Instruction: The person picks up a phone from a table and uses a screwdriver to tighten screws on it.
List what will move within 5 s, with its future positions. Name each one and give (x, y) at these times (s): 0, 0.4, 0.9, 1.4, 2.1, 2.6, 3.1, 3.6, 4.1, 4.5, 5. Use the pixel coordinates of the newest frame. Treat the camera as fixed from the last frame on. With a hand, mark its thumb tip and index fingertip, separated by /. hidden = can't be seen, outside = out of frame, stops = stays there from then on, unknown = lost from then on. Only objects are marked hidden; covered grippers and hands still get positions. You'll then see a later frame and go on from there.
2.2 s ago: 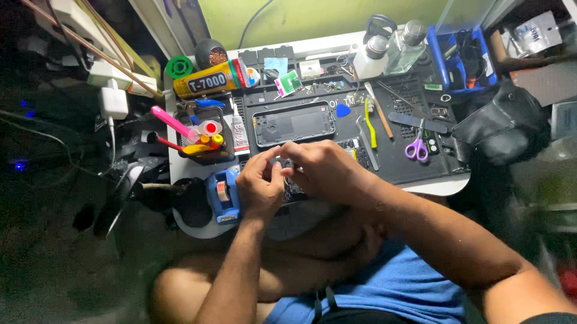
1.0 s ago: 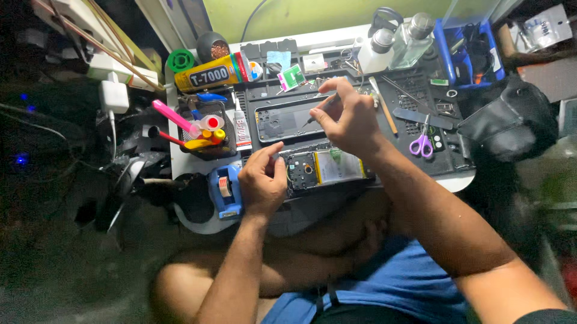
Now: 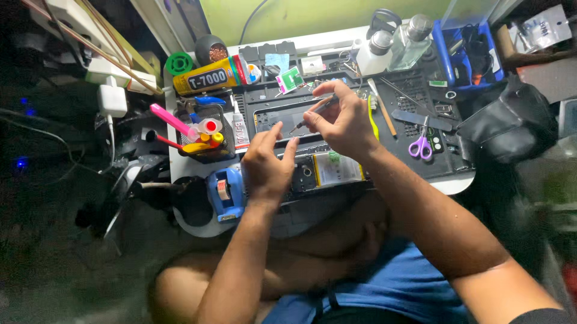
slim precision screwdriver: (316, 112) (320, 107) (326, 107) (327, 115) (329, 122) (330, 125) (330, 125) (329, 128) (334, 133) (324, 163) (315, 160)
left hand: (295, 139)/(281, 124) (295, 129)/(291, 124) (291, 128)/(293, 121) (299, 135)/(294, 130) (301, 138)/(296, 135) (302, 140)/(298, 137) (303, 142)/(298, 137) (306, 143)/(301, 141) (299, 154)/(296, 137) (292, 159)/(292, 146) (288, 160)/(292, 150)
right hand: (305, 114)/(313, 98) (312, 108)/(322, 92) (317, 105)/(329, 92) (315, 115)/(328, 98) (315, 124)/(327, 106) (317, 127)/(327, 107) (316, 129)/(326, 109) (316, 132)/(326, 112) (322, 135)/(331, 116) (318, 168)/(315, 149) (306, 166)/(304, 147)

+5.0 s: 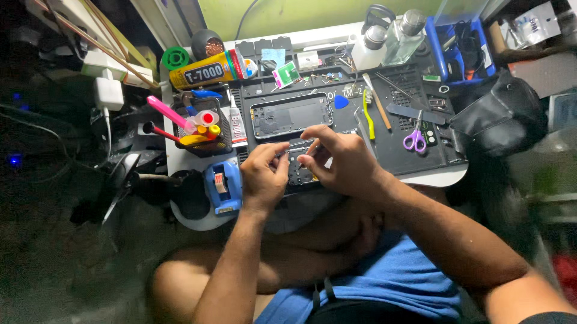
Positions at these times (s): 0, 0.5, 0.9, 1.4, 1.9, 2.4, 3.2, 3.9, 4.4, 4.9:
slim precision screwdriver: (312, 152) (304, 155) (301, 158) (299, 158) (302, 149) (304, 113) (311, 128) (312, 130) stops
right hand: (303, 158)/(301, 139) (295, 159)/(291, 144) (296, 163)/(283, 142) (292, 167)/(283, 146) (296, 158)/(293, 142) (294, 116)/(301, 101) (304, 132)/(308, 112) (304, 133)/(310, 114) (308, 135)/(309, 115) (309, 136)/(310, 115)

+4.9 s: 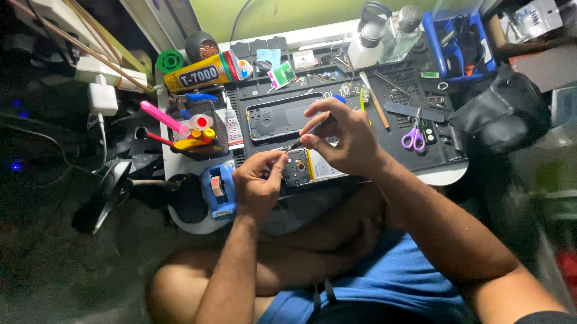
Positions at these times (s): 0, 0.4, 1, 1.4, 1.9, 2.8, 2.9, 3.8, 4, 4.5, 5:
slim precision screwdriver: (310, 131) (310, 132) (313, 134) (314, 136) (316, 139) (316, 150) (313, 154) (312, 148) (312, 146) (307, 134) (312, 106)
left hand: (287, 155)/(287, 154) (286, 156)/(287, 155) (288, 158)/(291, 157) (293, 162)/(293, 162) (299, 165)/(296, 157) (286, 163)/(285, 148) stops
right hand: (303, 138)/(304, 117) (303, 139)/(305, 117) (304, 137)/(307, 117) (305, 141)/(306, 119) (307, 145)/(307, 123) (311, 155)/(303, 136) (311, 160)/(295, 142) (306, 153)/(306, 140) (307, 155)/(305, 141) (305, 143)/(304, 127) (309, 106)/(316, 94)

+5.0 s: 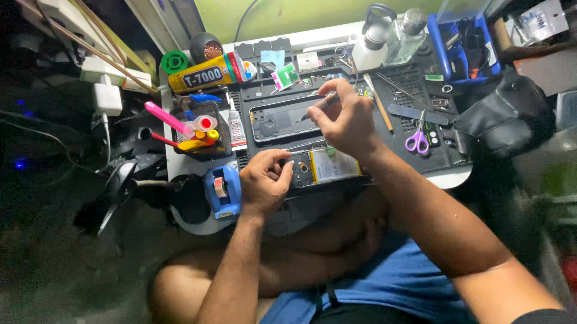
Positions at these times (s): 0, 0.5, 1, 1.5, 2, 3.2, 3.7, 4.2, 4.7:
slim precision screwdriver: (316, 108) (318, 130) (317, 131) (316, 134) (318, 139) (303, 170) (303, 170) (317, 155) (319, 149)
left hand: (289, 163)/(288, 153) (293, 158)/(290, 149) (292, 158)/(292, 154) (294, 159)/(294, 156) (293, 166)/(292, 150) (280, 163)/(283, 147) (281, 166)/(286, 149) (300, 171)/(297, 167) (302, 173)/(300, 165)
right hand: (313, 108)/(320, 96) (308, 132)/(316, 117) (308, 130)/(317, 116) (305, 140)/(309, 122) (310, 145)/(310, 125) (298, 177)/(289, 161) (297, 174)/(288, 161) (309, 160)/(299, 142) (311, 156)/(305, 136)

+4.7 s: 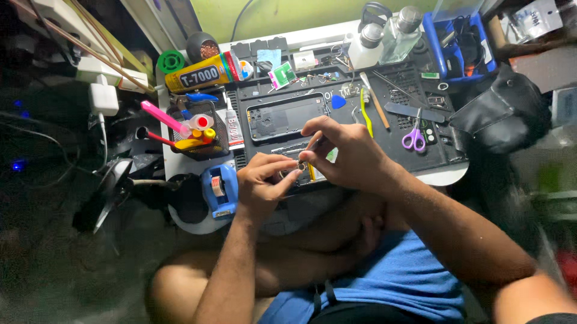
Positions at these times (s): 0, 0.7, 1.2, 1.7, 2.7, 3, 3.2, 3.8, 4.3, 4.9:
slim precision screwdriver: (315, 147) (299, 168) (296, 174) hidden hidden (292, 156) (309, 109) (314, 122) (312, 130) (306, 142)
left hand: (298, 171)/(296, 163) (275, 170)/(285, 154) (275, 169)/(287, 155) (276, 169)/(285, 155) (277, 167)/(285, 156) (277, 166)/(285, 154) (276, 167)/(284, 155) (287, 158)/(278, 141) (288, 156)/(287, 152) (292, 161)/(290, 156)
right hand: (307, 154)/(300, 134) (294, 175)/(283, 158) (291, 182)/(285, 166) (283, 178)/(277, 161) (286, 181)/(279, 163) (291, 167)/(284, 149) (298, 116)/(306, 99) (301, 123)/(311, 103) (301, 130)/(311, 112) (297, 147)/(291, 126)

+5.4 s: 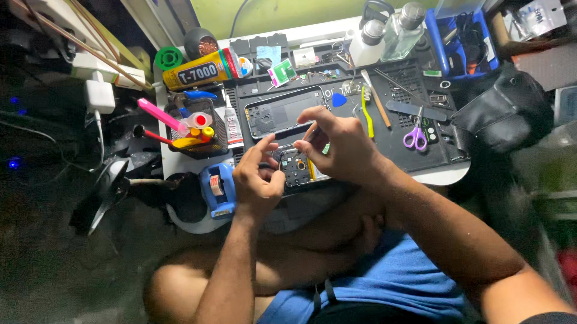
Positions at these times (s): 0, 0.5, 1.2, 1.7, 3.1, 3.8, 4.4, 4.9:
slim precision screwdriver: (310, 135) (309, 134) (303, 145) (294, 148) (315, 132) (314, 132) (300, 145) (290, 149)
left hand: (273, 173)/(272, 136) (305, 189)/(275, 134) (307, 194)/(279, 134) (306, 192)/(277, 133) (291, 161)/(292, 158) (292, 172)/(292, 154) (275, 180)/(280, 147) (276, 176)/(279, 146)
right hand: (300, 144)/(298, 123) (298, 144)/(297, 123) (295, 152)/(289, 132) (291, 153)/(281, 141) (303, 137)/(309, 118) (303, 141)/(303, 120) (293, 151)/(285, 135) (290, 157)/(274, 139)

